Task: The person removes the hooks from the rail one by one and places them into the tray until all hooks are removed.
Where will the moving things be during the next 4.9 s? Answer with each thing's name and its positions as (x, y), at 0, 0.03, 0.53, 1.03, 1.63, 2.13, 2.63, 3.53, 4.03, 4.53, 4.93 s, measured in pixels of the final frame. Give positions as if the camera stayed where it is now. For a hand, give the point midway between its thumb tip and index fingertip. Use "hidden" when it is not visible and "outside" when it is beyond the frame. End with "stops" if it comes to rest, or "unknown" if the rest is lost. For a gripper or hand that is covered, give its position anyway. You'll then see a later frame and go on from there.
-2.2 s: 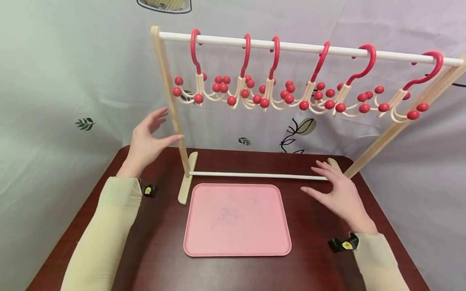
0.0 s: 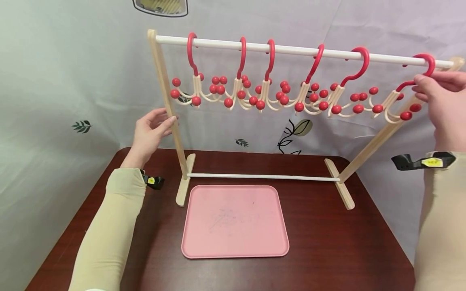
red and cream multi-prong hook: (391, 99) (391, 99) (397, 96) (406, 93) (357, 138) (301, 172) (275, 186) (222, 198) (210, 190) stops
right hand: (429, 69) (428, 69) (436, 64) (442, 65) (378, 123) (310, 164) (282, 178) (224, 190) (212, 184) (213, 181) (244, 161)

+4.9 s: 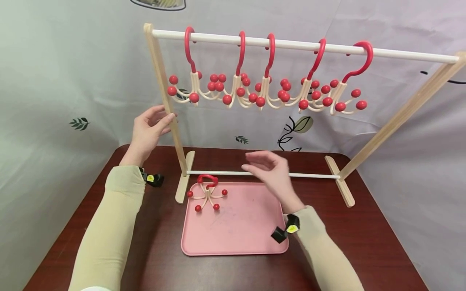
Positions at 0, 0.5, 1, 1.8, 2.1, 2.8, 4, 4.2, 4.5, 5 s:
red and cream multi-prong hook: (339, 90) (339, 90) (339, 90) (340, 90) (339, 90) (350, 85) (336, 139) (316, 152) (290, 165) (263, 180)
right hand: (243, 161) (311, 139) (372, 99) (365, 62) (366, 60) (385, 53) (360, 122) (334, 137) (303, 154) (271, 173)

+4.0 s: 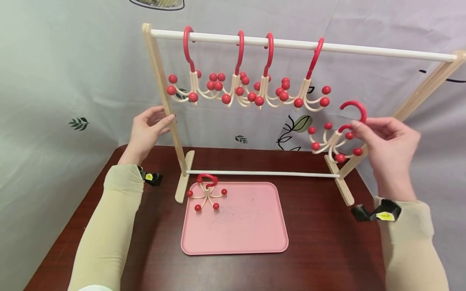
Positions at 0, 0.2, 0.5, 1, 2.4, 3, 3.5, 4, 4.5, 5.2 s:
red and cream multi-prong hook: (335, 138) (314, 151) (289, 164) (262, 178) (234, 196) stops
right hand: (358, 121) (332, 136) (302, 153) (270, 171) (239, 188) (251, 184) (277, 169) (331, 124) (327, 74) (315, 55)

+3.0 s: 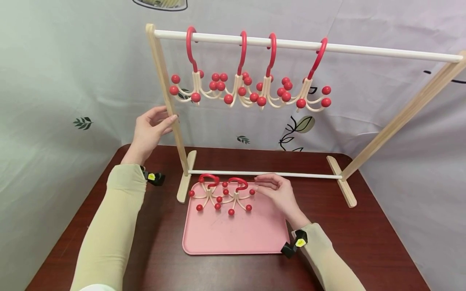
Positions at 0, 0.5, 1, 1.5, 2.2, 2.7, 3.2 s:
right hand: (253, 184) (279, 170) (334, 124) (330, 74) (317, 54) (325, 53) unknown

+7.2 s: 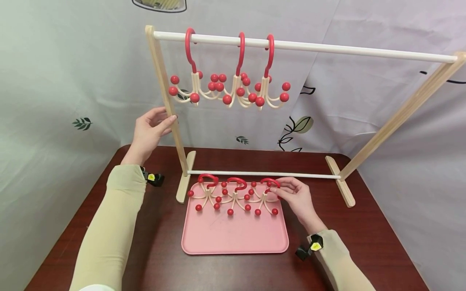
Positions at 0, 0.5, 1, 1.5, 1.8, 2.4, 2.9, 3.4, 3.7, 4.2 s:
right hand: (273, 186) (281, 180) (289, 171) (302, 146) (311, 122) (293, 69) (274, 59) (266, 57) (265, 55) unknown

